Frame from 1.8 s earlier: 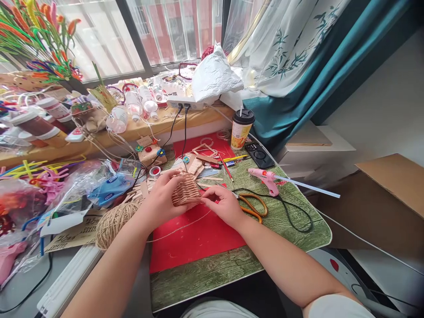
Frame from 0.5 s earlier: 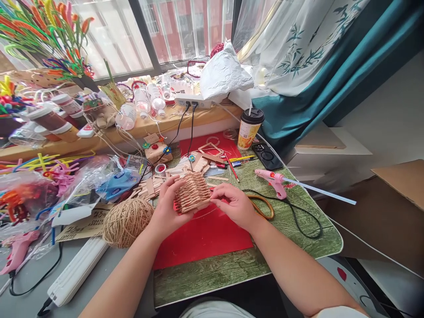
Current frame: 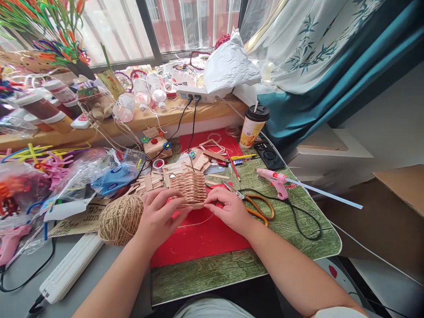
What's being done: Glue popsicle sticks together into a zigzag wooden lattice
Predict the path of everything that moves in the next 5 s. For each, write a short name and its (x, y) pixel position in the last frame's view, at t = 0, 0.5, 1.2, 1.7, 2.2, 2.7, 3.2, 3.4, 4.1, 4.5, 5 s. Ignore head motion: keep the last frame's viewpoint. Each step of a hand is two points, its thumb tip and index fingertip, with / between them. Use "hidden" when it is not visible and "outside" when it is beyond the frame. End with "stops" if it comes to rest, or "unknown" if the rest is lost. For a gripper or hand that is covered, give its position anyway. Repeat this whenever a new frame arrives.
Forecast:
ball of jute twine: (121, 221) (121, 221) (121, 221) (121, 221) (121, 221) (121, 221) (121, 221) (121, 221) (121, 202) (125, 186) (123, 193)
left hand: (186, 206)/(186, 203) (186, 209)/(189, 205) (178, 205)/(180, 204) (175, 203)/(175, 203) (176, 205)/(177, 203) (179, 208)/(180, 206) (128, 194)/(120, 198) (125, 218)/(121, 187) (123, 218)/(134, 195) (127, 200)/(141, 184) (161, 201)/(149, 171)
right hand: (206, 205)/(205, 206) (204, 205)/(205, 204) (205, 205)/(205, 204) (212, 203)/(208, 197) (208, 205)/(208, 204) (200, 209)/(209, 183) (200, 207)/(205, 179) (200, 208)/(206, 179) (200, 206)/(204, 182) stops

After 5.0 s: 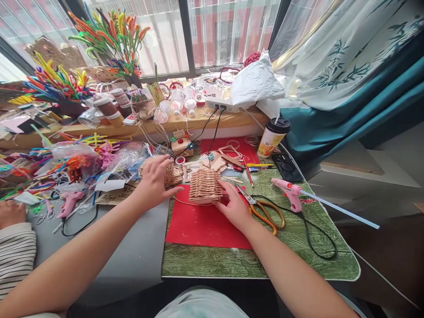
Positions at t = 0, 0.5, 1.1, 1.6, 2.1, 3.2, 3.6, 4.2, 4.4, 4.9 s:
woven popsicle-stick and twine basket: (205, 186) (208, 186) (204, 180) (209, 186) (211, 188) (216, 182) (238, 172) (258, 165) (250, 168) (242, 170)
ball of jute twine: (159, 174) (164, 182) (164, 182) (164, 182) (164, 182) (164, 182) (173, 180) (157, 156) (157, 154) (158, 152)
left hand: (181, 189)/(176, 162) (206, 202)/(217, 169) (197, 195)/(205, 162) (205, 206)/(214, 168) (208, 211)/(219, 170) (193, 172)/(194, 147) (176, 189)/(179, 165) (158, 171)/(170, 162) (159, 167)/(171, 163) (160, 164)/(168, 160)
right hand: (213, 201)/(216, 181) (213, 201)/(215, 181) (212, 201)/(224, 175) (211, 202)/(225, 173) (207, 207)/(227, 174) (214, 201)/(221, 179) (234, 190)/(238, 174) (250, 184)/(253, 169) (243, 187)/(247, 165) (237, 188)/(243, 163)

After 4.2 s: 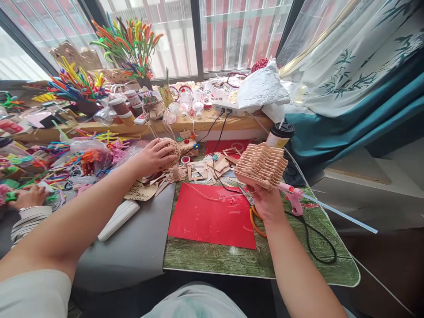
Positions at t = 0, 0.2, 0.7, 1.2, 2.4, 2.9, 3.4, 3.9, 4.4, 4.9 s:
woven popsicle-stick and twine basket: (261, 166) (253, 169) (246, 170) (236, 175) (217, 185) (201, 189) (200, 191) (200, 190) (199, 191) (205, 195)
left hand: (166, 168)/(177, 161) (167, 165)/(178, 161) (168, 162)/(175, 159) (186, 170)/(187, 156) (212, 201)/(217, 171) (201, 205)/(192, 178) (200, 205)/(192, 180) (199, 206)/(194, 182) (198, 203)/(191, 184) (202, 212)/(195, 189)
right hand: (253, 184)/(256, 170) (246, 186)/(251, 166) (240, 187)/(247, 164) (231, 192)/(239, 172) (220, 203)/(234, 174) (222, 200)/(223, 202) (222, 197)/(223, 200) (218, 197)/(219, 200) (215, 203)/(214, 203) (217, 212)/(213, 214)

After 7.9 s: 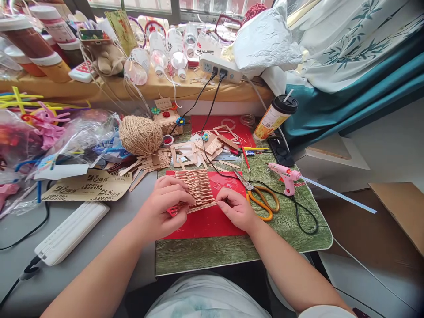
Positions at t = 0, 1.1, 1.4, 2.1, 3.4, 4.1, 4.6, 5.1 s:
woven popsicle-stick and twine basket: (195, 190) (204, 197) (204, 197) (200, 195) (197, 204) (204, 197) (196, 196) (199, 192)
left hand: (186, 205)/(193, 207) (196, 206)/(222, 179) unknown
right hand: (219, 202)/(218, 206) (215, 208)/(215, 210) (217, 210)/(217, 212) (208, 209)/(208, 211) (209, 213)/(211, 219) (225, 199)/(220, 206) (218, 203)/(213, 204) (223, 199)/(221, 202)

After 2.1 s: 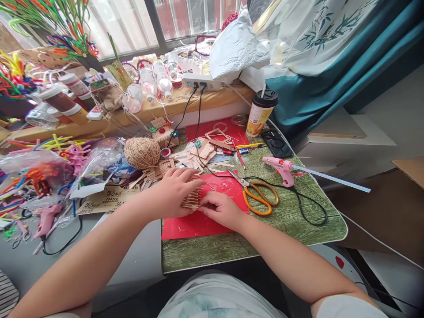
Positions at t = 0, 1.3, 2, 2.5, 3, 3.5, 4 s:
woven popsicle-stick and twine basket: (192, 196) (189, 204) (192, 197) (186, 197) (189, 194) (185, 195) (186, 195)
left hand: (190, 206)/(204, 185) (195, 208)/(196, 210) (186, 200)/(178, 203) (177, 209)/(170, 212) (182, 208)/(176, 211) (176, 212)/(169, 215) (176, 212)/(170, 215)
right hand: (201, 209)/(201, 210) (201, 211)/(205, 217) (211, 197)/(209, 204) (206, 201)/(204, 203) (211, 197)/(210, 200) (208, 204)/(207, 208) (209, 203)/(208, 206)

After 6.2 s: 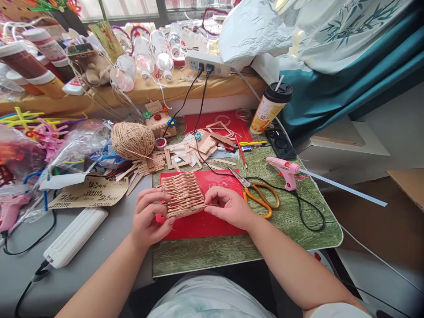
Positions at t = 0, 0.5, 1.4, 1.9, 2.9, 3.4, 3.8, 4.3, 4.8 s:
right hand: (204, 210)/(206, 206) (203, 211)/(207, 206) (204, 203)/(207, 199) (205, 199)/(207, 196) (205, 203)/(200, 203) (201, 204)/(199, 208) (204, 207)/(205, 209) (205, 205)/(208, 205) (204, 210)/(209, 204)

